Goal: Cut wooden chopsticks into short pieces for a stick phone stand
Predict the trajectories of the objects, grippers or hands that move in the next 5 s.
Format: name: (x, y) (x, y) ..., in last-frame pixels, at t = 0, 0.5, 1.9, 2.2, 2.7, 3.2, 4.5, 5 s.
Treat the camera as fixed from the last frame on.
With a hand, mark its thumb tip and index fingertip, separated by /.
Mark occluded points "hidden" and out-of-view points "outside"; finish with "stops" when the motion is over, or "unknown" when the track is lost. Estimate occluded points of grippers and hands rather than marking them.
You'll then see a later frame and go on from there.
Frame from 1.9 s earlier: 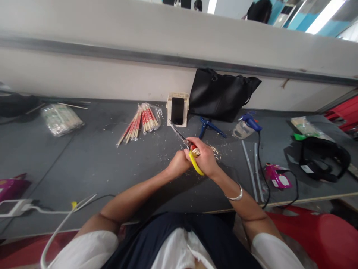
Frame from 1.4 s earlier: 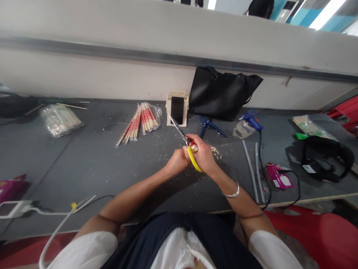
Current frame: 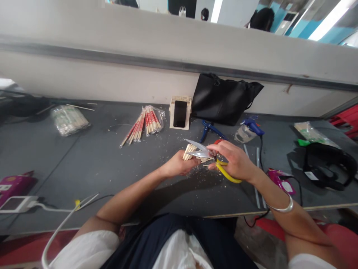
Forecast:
scissors with yellow and red handles: (213, 156) (210, 154) (180, 138) (177, 139) (179, 139) (187, 130) (203, 134) (202, 136)
bundle of bare wooden chopsticks: (189, 153) (183, 148) (178, 147) (179, 148) (182, 149) (182, 148) (174, 133) (178, 136)
left hand: (204, 162)/(193, 164) (195, 147)/(181, 156) (189, 148)/(183, 151) (190, 148)/(185, 151) (191, 149)/(185, 153) (190, 147)/(182, 153) (185, 124)/(190, 122) (187, 129)/(196, 127)
right hand: (206, 166)/(205, 151) (203, 160)/(205, 151) (181, 143)/(174, 133) (181, 144)/(171, 138) (184, 143)/(176, 138) (183, 139)/(181, 128) (197, 138)/(198, 128) (194, 142)/(196, 131)

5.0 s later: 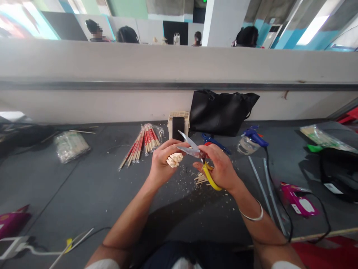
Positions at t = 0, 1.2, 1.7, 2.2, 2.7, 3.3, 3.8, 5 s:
left hand: (184, 150)/(193, 148) (185, 150)/(189, 151) (187, 154)/(191, 153) (185, 151)/(185, 157) (186, 153)/(189, 152) (187, 155)/(193, 153) (186, 154)/(189, 155) (182, 152)/(186, 153)

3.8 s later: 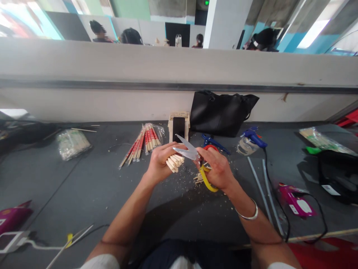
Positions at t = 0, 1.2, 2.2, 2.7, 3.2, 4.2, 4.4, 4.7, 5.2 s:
scissors with yellow and red handles: (199, 158) (199, 157) (200, 157) (216, 148) (214, 148) (209, 149) (209, 150) (209, 149) (207, 152)
bundle of bare wooden chopsticks: (175, 162) (174, 160) (171, 158) (173, 151) (170, 154) (170, 156) (169, 156) (171, 157) (173, 157)
left hand: (186, 153)/(189, 153) (181, 151)/(185, 152) (182, 149)/(183, 154) (187, 152)/(186, 157) (183, 152)/(177, 156) (183, 154)/(175, 162) (182, 153)/(175, 163) (182, 154)/(176, 164) (185, 156)/(178, 163)
right hand: (196, 160)/(191, 151) (195, 159)/(193, 152) (196, 157)/(193, 152) (204, 150)/(203, 144) (204, 149)/(204, 143) (200, 153)/(199, 146) (199, 153)/(198, 146) (200, 153)/(199, 144) (198, 154)/(196, 146)

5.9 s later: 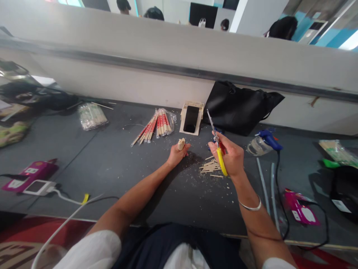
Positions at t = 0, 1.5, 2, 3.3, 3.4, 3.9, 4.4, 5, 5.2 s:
scissors with yellow and red handles: (217, 144) (184, 141) (227, 132) (223, 134) (222, 134) (227, 134) (216, 142) (258, 127) (252, 127)
bundle of bare wooden chopsticks: (181, 145) (182, 143) (177, 143) (195, 138) (196, 138) (202, 147) (202, 151) (174, 129) (175, 124)
single wooden chopstick: hidden hidden hidden hidden hidden hidden hidden (220, 133) (213, 131)
left hand: (193, 143)/(184, 152) (193, 144)/(187, 151) (188, 140)/(181, 151) (210, 143)/(199, 149) (209, 143)/(199, 149) (204, 152)/(196, 155) (199, 155)/(194, 158) (178, 134)/(171, 137) (183, 127)/(181, 131)
right hand: (212, 143)/(211, 133) (181, 144)/(179, 132) (217, 129)/(221, 122) (210, 136)/(215, 126) (210, 136)/(215, 126) (214, 138)/(218, 124) (211, 145)/(206, 136) (243, 130)/(247, 120) (237, 130)/(242, 120)

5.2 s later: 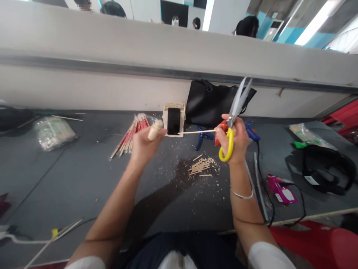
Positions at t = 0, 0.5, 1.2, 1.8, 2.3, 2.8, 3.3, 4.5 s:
scissors with yellow and red handles: (230, 124) (204, 137) (191, 145) stops
bundle of bare wooden chopsticks: (155, 131) (170, 144) (162, 148) stops
single wooden chopstick: (195, 132) (181, 137) hidden hidden hidden hidden hidden hidden
left hand: (163, 132)/(163, 136) (172, 143)/(180, 138) (171, 139)/(176, 137) (171, 140)/(176, 140) (172, 141)/(177, 139) (171, 139)/(173, 143) (170, 139)/(174, 140) (165, 141)/(171, 141)
right hand: (217, 129)/(221, 119) (193, 140)/(195, 130) (185, 148)/(184, 137) (183, 149)/(184, 137) (183, 149)/(183, 138) (186, 147)/(183, 138) stops

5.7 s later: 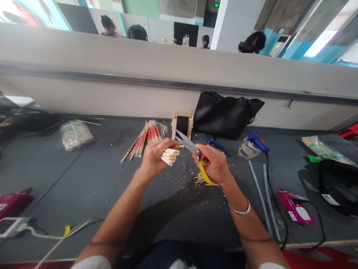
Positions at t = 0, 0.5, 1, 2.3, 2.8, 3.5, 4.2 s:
scissors with yellow and red handles: (199, 155) (199, 153) (198, 153) (218, 144) (217, 145) (214, 146) (210, 147)
bundle of bare wooden chopsticks: (169, 156) (170, 156) (171, 156) (176, 150) stops
left hand: (179, 146)/(180, 149) (175, 148)/(182, 148) (176, 150)/(181, 148) (187, 147)/(184, 153) (188, 150)/(180, 157) stops
right hand: (195, 155)/(191, 149) (195, 154)/(192, 146) (197, 156)/(191, 146) (207, 144)/(209, 138) (206, 145)/(207, 139) (204, 147)/(205, 140) (202, 148)/(201, 141)

